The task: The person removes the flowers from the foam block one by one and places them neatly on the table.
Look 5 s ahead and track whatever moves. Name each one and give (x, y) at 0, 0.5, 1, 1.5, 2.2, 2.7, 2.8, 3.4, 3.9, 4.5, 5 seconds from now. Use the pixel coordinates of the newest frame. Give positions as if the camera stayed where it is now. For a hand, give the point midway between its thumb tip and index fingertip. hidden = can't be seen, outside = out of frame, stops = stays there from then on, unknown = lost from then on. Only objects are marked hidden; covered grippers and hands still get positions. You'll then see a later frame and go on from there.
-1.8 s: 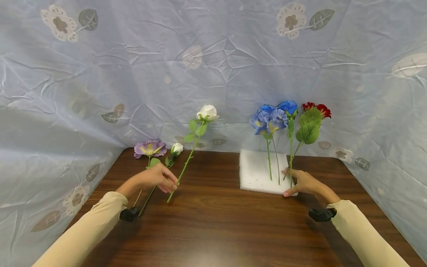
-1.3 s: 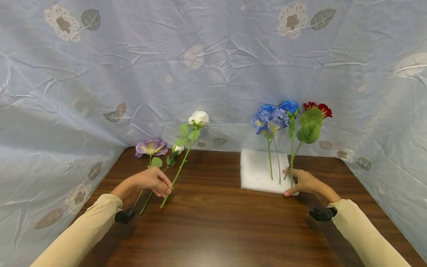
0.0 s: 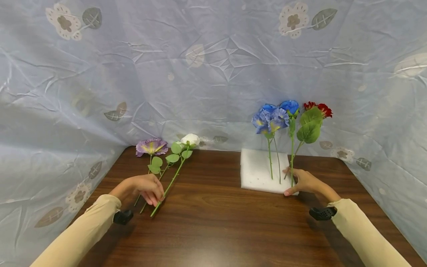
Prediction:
left hand: (163, 198) (164, 198) (165, 199) (166, 196) (179, 181) (217, 170) (226, 168) (265, 165) (275, 171) (277, 173) (280, 175)

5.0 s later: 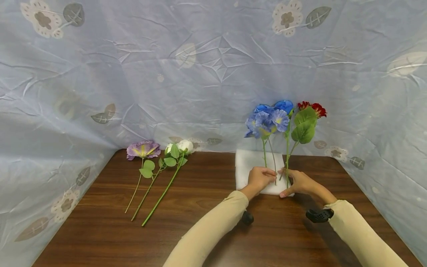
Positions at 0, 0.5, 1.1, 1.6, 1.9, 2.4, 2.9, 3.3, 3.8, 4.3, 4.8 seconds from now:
pale blue ruffled flower: (268, 134) (266, 134) (269, 132) (265, 127) (252, 126) (232, 126) (216, 133) (207, 139) (200, 147) (195, 153) (192, 157)
left hand: (275, 176) (275, 176) (275, 173) (267, 169) (253, 164) (229, 164) (210, 171) (199, 176) (188, 183) (184, 187) (181, 189)

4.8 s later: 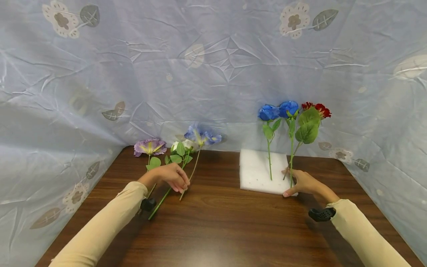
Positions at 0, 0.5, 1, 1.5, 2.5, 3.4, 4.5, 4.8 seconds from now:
left hand: (186, 186) (185, 188) (181, 189) (182, 189) (182, 188) (216, 174) (265, 168) (269, 170)

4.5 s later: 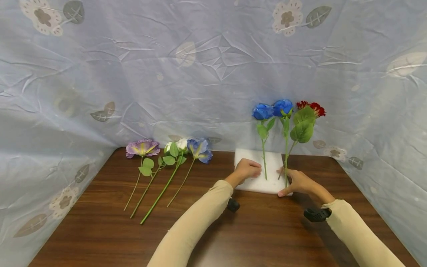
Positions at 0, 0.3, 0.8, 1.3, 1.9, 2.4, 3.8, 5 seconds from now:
blue rose: (263, 139) (263, 139) (263, 139) (264, 139) (264, 139) (264, 139) (263, 134) (238, 140)
left hand: (260, 168) (264, 170) (266, 171) (266, 171) (266, 169) (266, 168) (258, 166) (226, 174)

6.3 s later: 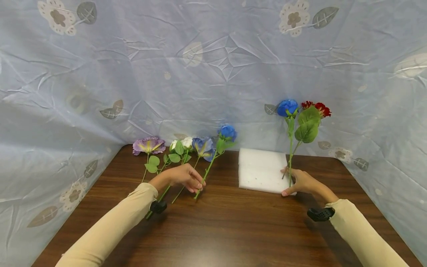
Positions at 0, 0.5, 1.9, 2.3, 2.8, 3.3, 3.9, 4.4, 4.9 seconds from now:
blue rose: (215, 157) (209, 162) (206, 164) (206, 164) (206, 165) (205, 165) (205, 166) (204, 167) (210, 162)
left hand: (202, 185) (198, 188) (193, 187) stops

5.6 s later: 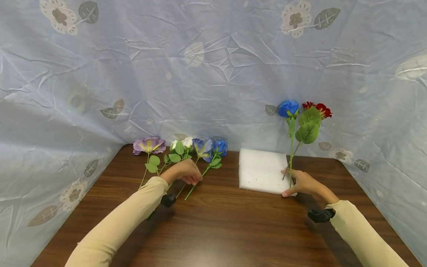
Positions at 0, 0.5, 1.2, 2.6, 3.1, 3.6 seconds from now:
left hand: (201, 179) (231, 172) (273, 170) (289, 178) stops

